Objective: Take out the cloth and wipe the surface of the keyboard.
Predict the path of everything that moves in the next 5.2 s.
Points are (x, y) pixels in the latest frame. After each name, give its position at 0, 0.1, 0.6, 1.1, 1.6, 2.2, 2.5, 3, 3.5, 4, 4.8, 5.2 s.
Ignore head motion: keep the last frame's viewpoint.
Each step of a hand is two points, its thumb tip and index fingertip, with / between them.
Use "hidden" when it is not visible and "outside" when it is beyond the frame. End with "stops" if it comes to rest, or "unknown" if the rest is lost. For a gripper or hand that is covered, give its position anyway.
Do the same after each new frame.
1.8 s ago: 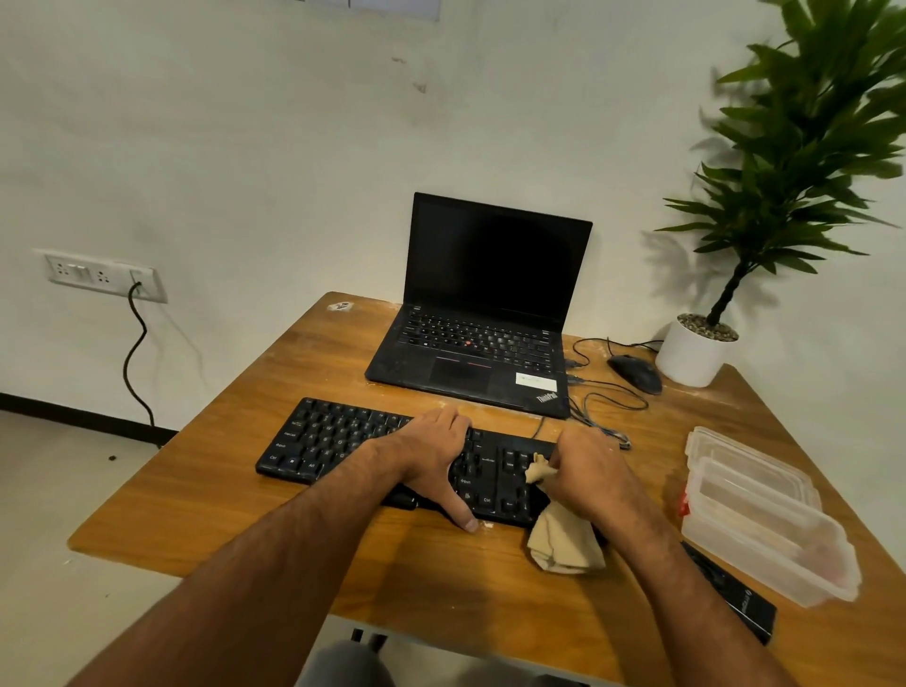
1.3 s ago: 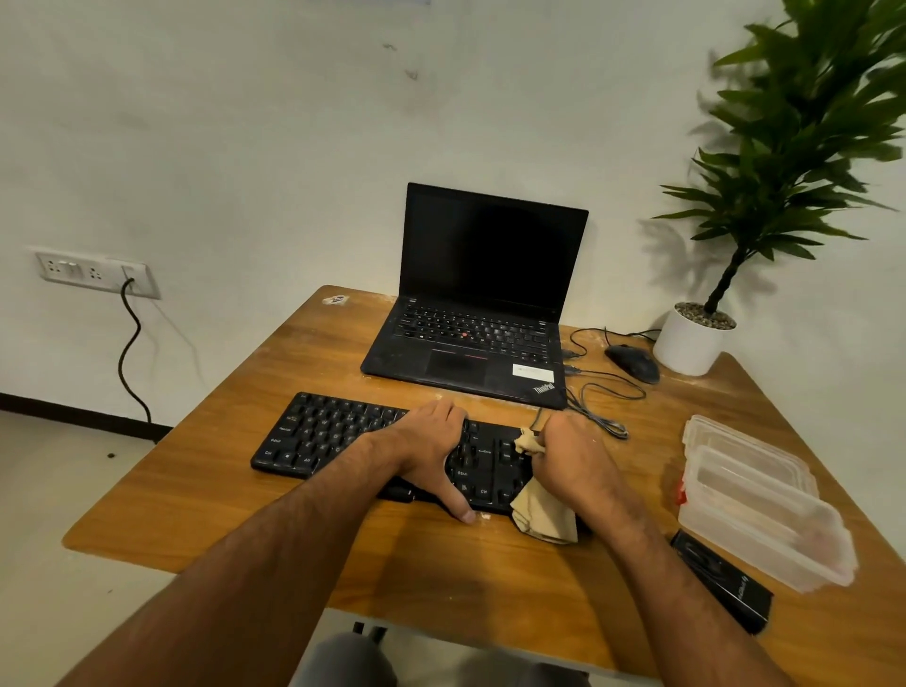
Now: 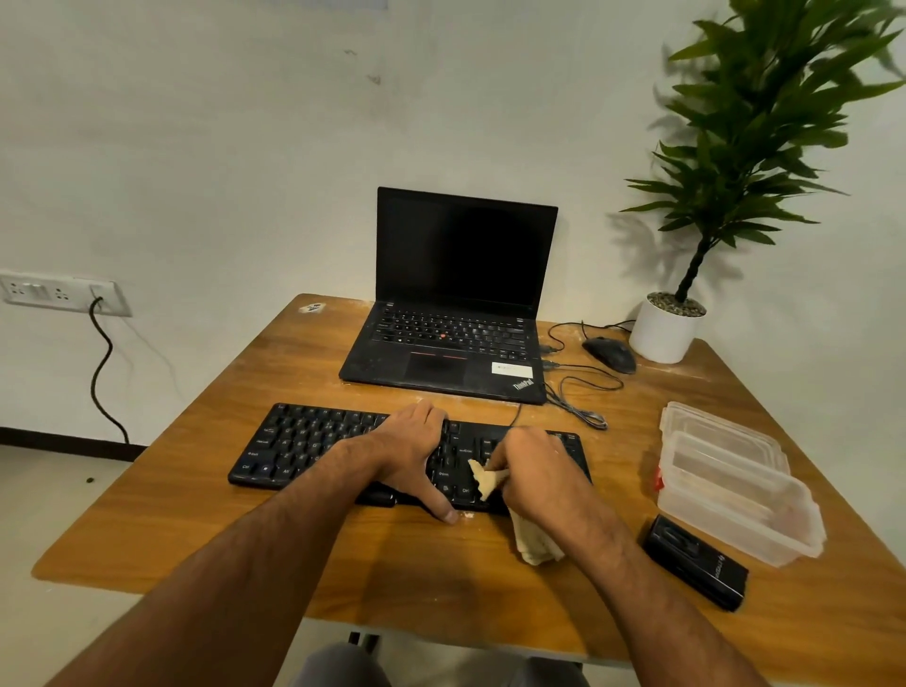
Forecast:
beige cleaning cloth: (528, 528) (547, 533) (528, 538) (533, 538) (545, 549) (552, 569) (523, 567) (575, 552) (549, 512) (499, 549) (532, 505) (484, 436)
black computer keyboard: (411, 459) (412, 460) (412, 458) (411, 458) (411, 458) (413, 459) (414, 460) (410, 458) (390, 452) stops
left hand: (454, 515)/(448, 422) (453, 515)/(448, 423) (453, 516)/(449, 425) (453, 515)/(449, 421) (453, 516)/(449, 423) (452, 516)/(450, 426) (452, 515)/(449, 426) (444, 514)/(448, 419) (439, 513)/(449, 414) (480, 514)/(480, 420) (480, 518)/(477, 428) (479, 517)/(476, 429)
right hand: (505, 481)/(490, 462) (518, 477)/(511, 460) (495, 484)/(478, 467) (497, 486)/(477, 469) (521, 495)/(514, 489) (508, 505)/(500, 488) (491, 501)/(483, 481) (536, 501)/(524, 483) (524, 468)/(533, 446) (485, 480)/(493, 464) (509, 452)/(508, 444) (502, 441)/(483, 424)

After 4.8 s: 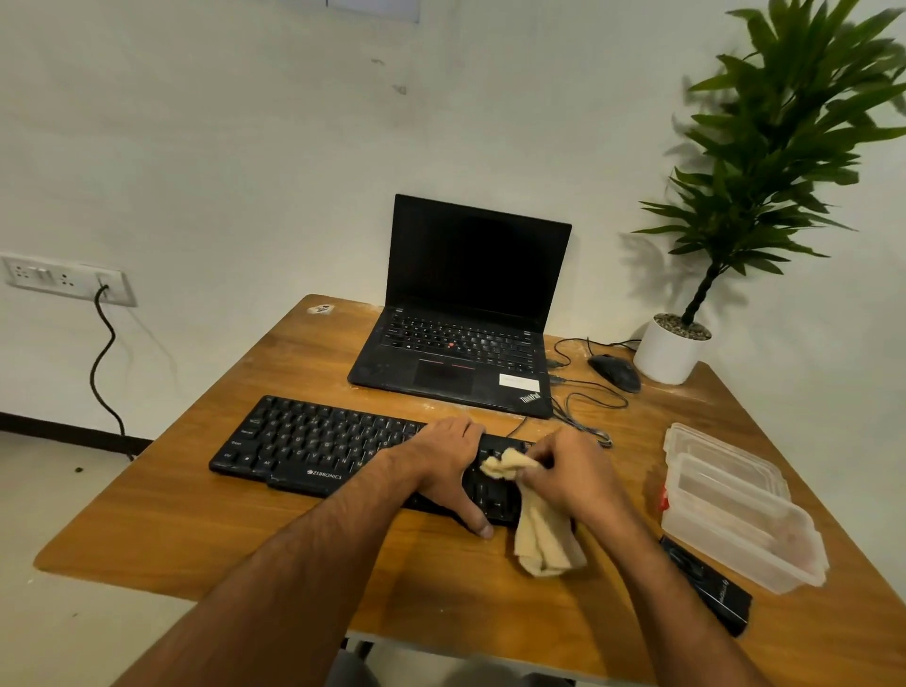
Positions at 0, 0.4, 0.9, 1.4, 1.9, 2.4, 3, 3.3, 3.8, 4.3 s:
beige cleaning cloth: (539, 520) (492, 448) (533, 451) (545, 456) (523, 443) (513, 447) (541, 442) (548, 459) (573, 502) (573, 545)
right hand: (518, 466)/(517, 457) (510, 454)/(491, 436) (546, 453)/(540, 449) (551, 454)/(543, 447) (538, 440)/(523, 429) (524, 443)/(512, 433) (552, 453)/(546, 440) (559, 468)/(554, 459) (552, 448)/(547, 433) (547, 486)/(547, 478)

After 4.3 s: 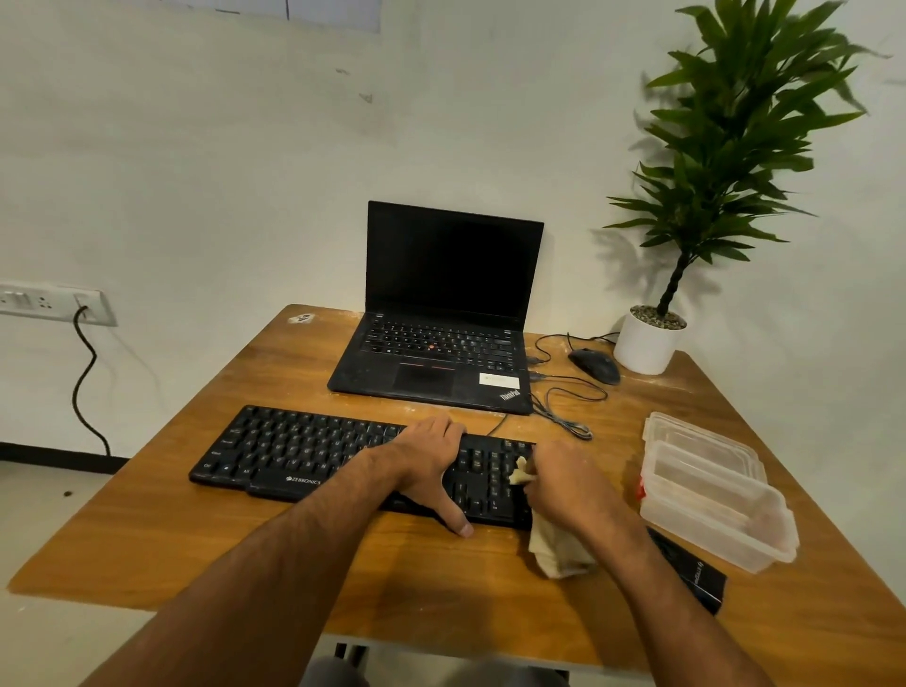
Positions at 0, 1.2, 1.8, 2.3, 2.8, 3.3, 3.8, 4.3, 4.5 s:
beige cleaning cloth: (552, 535) (494, 476) (499, 484) (485, 463) (495, 470) (488, 482) (477, 489) (474, 491) (506, 502)
right hand: (525, 480)/(525, 472) (504, 483)/(496, 458) (511, 483)/(491, 466) (486, 473)/(483, 459) (510, 473)/(499, 461) (503, 481)/(489, 466) (493, 482)/(477, 468) (487, 491)/(471, 473) (523, 494)/(503, 486)

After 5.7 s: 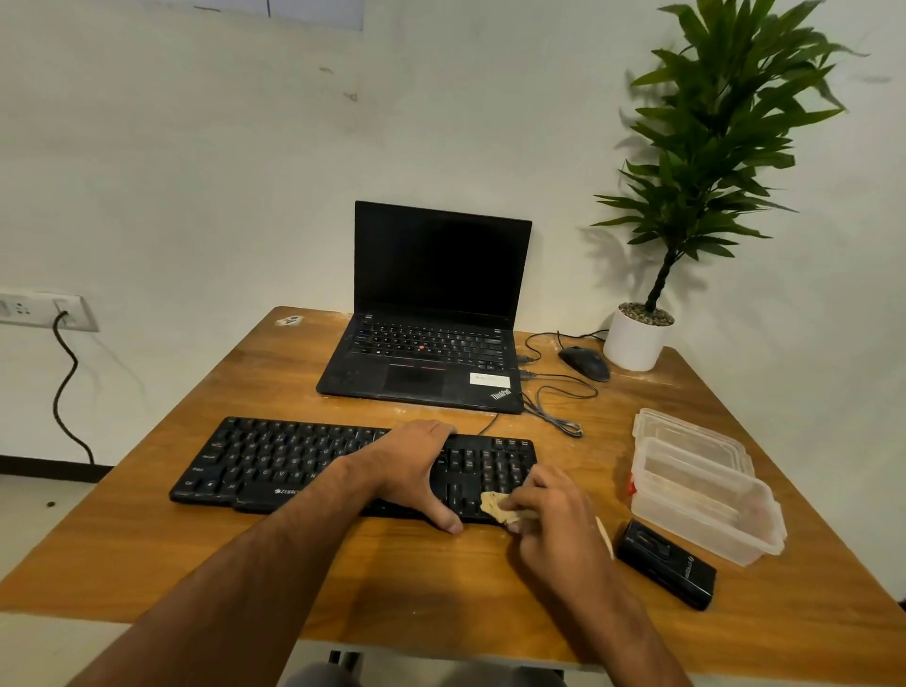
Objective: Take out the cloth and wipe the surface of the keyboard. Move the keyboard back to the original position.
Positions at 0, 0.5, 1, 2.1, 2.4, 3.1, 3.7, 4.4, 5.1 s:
beige cleaning cloth: (500, 507) (530, 503) (536, 464) (560, 572) (551, 534) (559, 508) (627, 550) stops
black computer keyboard: (358, 469) (359, 471) (363, 470) (360, 468) (359, 471) (361, 472) (361, 471) (372, 467) (412, 436)
left hand: (459, 526)/(458, 430) (457, 527)/(457, 430) (457, 526)/(458, 434) (461, 528)/(457, 438) (462, 528)/(456, 439) (464, 526)/(457, 434) (313, 488)/(285, 414) (237, 460)/(224, 445) (294, 427)/(278, 412)
right hand: (511, 514)/(491, 496) (530, 514)/(528, 482) (532, 433)/(528, 433) (539, 498)/(533, 514) (558, 524)/(545, 500) (559, 521)/(565, 488) (460, 490)/(519, 452) (483, 477)/(521, 465) (510, 442)/(540, 438)

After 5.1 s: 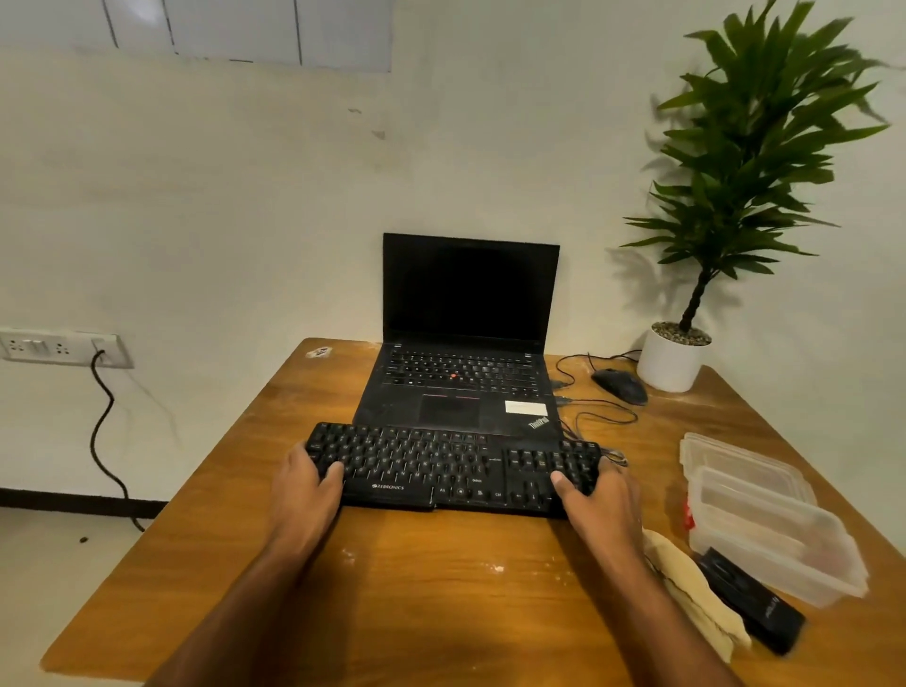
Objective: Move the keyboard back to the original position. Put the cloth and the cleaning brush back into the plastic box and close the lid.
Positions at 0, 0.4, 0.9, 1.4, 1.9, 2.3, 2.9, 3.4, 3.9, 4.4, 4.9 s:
beige cleaning cloth: (694, 592) (694, 592) (694, 592) (694, 592) (652, 546) (658, 558) (685, 570) (689, 550) (705, 557) (731, 548) (757, 549)
left hand: (333, 464)/(316, 449) (336, 462)/(311, 442) (341, 462)/(310, 440) (355, 461)/(321, 431) (562, 497)/(553, 454) (655, 553)/(671, 508) (675, 529)/(681, 524) (667, 482)/(653, 504) (683, 529)/(676, 514) (732, 558)/(685, 497) (747, 542)/(706, 492)
right hand: (555, 475)/(585, 468) (555, 473)/(592, 461) (555, 470)/(595, 460) (562, 472)/(590, 447) (661, 550)/(679, 516) (669, 578)/(669, 541) (677, 578)/(705, 519) (717, 569)/(720, 527) (747, 543)/(741, 533) (772, 536)/(770, 518) (814, 525)/(816, 515)

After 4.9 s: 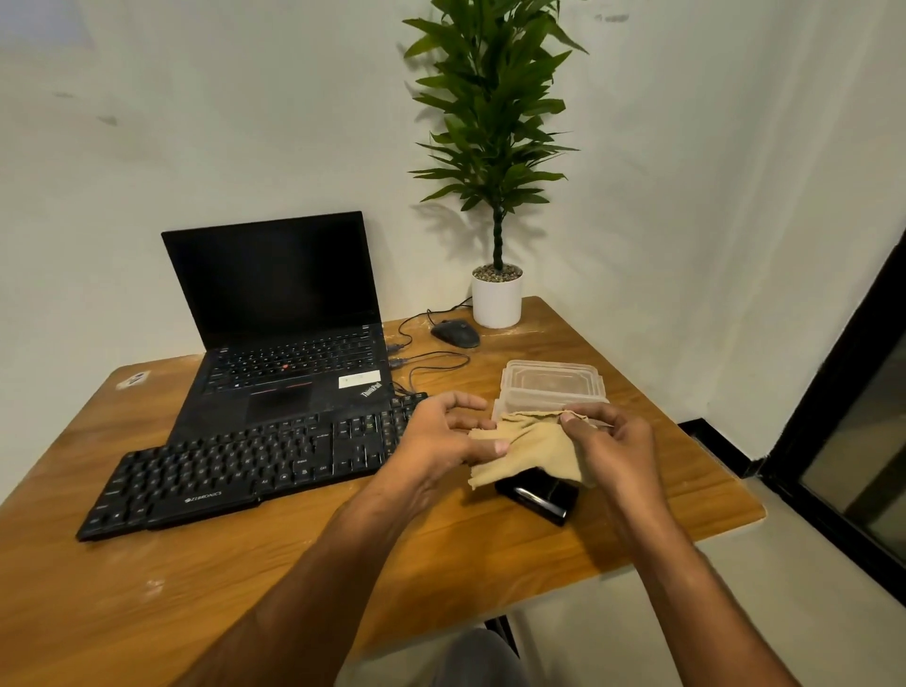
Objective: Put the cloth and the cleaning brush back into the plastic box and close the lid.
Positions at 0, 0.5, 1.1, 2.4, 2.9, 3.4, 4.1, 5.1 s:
beige cleaning cloth: (529, 448) (547, 418) (563, 415) (548, 426) (549, 437) (549, 437) (549, 437) hidden
black rectangular cleaning brush: (538, 493) (538, 493) (538, 493) (538, 493) (529, 486) (534, 493) (551, 419) (552, 428)
left hand: (513, 444)/(489, 412) (518, 382)/(518, 382) (539, 422)/(528, 396) (521, 424)/(521, 401) (516, 472)/(515, 446) (531, 507)/(538, 461) (544, 434)/(544, 393) (542, 421)/(539, 388)
right hand: (564, 413)/(566, 405) (588, 398)/(580, 387) (570, 419)/(581, 397) (572, 417)/(580, 405) (539, 475)/(544, 460) (533, 515)/(533, 473) (558, 439)/(558, 398) (557, 409)/(563, 381)

